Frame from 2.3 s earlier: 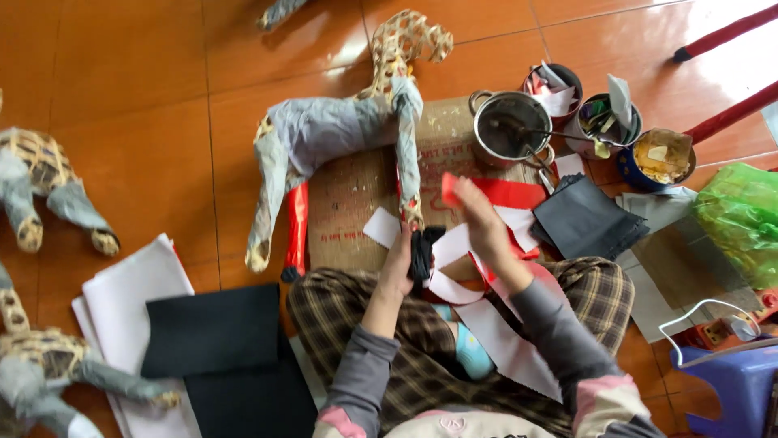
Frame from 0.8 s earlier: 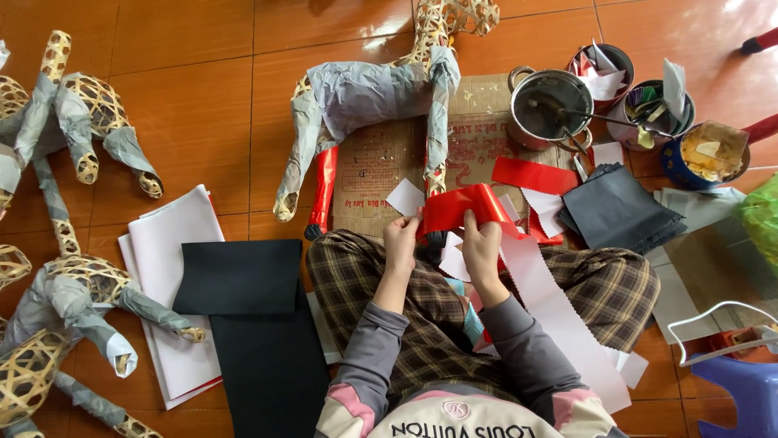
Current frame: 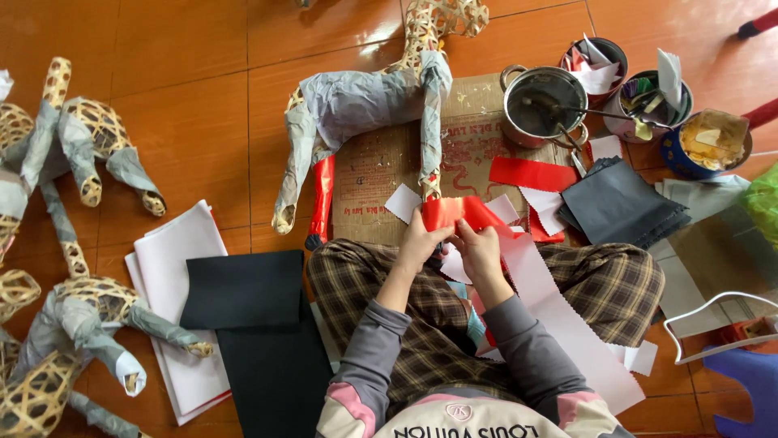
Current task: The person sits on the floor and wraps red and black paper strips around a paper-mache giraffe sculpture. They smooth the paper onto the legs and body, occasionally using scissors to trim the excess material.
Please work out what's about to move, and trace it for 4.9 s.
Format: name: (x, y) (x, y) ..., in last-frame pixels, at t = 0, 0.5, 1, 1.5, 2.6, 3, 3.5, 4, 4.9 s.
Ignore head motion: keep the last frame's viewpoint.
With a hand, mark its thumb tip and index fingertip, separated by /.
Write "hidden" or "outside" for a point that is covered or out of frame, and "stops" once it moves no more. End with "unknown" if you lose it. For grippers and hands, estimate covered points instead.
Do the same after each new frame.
long red paper strip with white back: (459, 213) (458, 208) (430, 210) (423, 202) (385, 192) (479, 165) (455, 194) (423, 201) (455, 164)
left hand: (453, 226)/(432, 205) (448, 224)/(430, 203) (452, 220)/(436, 195) (456, 238)/(415, 176) (388, 173)/(365, 165) (461, 191)/(444, 161) (448, 205)/(422, 189) (439, 200)/(415, 177) (430, 155)/(416, 140)
right hand: (461, 216)/(464, 217) (478, 219)/(471, 201) (416, 195)/(423, 209) (415, 188)/(422, 193) (415, 199)/(430, 187) (444, 198)/(449, 195) (451, 202)/(449, 216) (415, 187)/(419, 189) (445, 170)/(453, 189)

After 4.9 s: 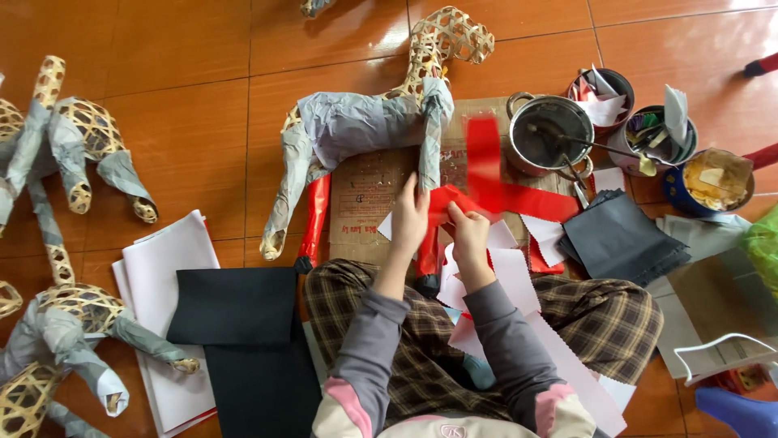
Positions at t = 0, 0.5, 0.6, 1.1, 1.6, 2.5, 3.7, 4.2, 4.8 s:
long red paper strip with white back: (459, 198) (455, 198) (452, 198) (422, 207) (404, 177) (450, 167) (427, 166) (447, 151) (436, 186)
left hand: (435, 191)/(421, 173) (450, 216)/(422, 193) (447, 218)/(420, 194) (433, 209)/(411, 188) (380, 150)/(344, 121) (449, 181)/(428, 176) (432, 102)/(414, 57) (453, 148)/(424, 142) (452, 168)/(429, 137)
right hand: (449, 202)/(456, 221) (462, 210)/(452, 222) (450, 202)/(444, 197) (421, 188)/(425, 191) (412, 184)/(420, 176) (452, 168)/(452, 181) (423, 149)/(444, 134) (453, 155)/(450, 161) (427, 128)/(430, 151)

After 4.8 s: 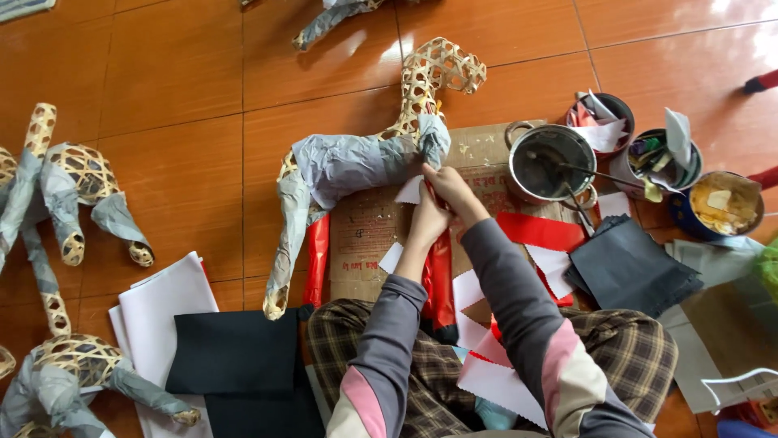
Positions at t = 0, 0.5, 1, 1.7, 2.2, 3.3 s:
long red paper strip with white back: (435, 225) (430, 223) (439, 241) stops
thin glue stick: (576, 204) (576, 204) (572, 190) (528, 215) (457, 200) (583, 214)
left hand: (452, 211)/(426, 178) (414, 168)/(384, 141) (433, 173)/(430, 154) (432, 171)/(433, 157) (405, 172)/(412, 160) (401, 165)/(416, 146)
right hand: (423, 165)/(428, 187) (423, 157)/(422, 168) (566, 208)/(566, 203) (529, 231)/(524, 228) (476, 221)/(469, 208) (448, 189)/(446, 191)

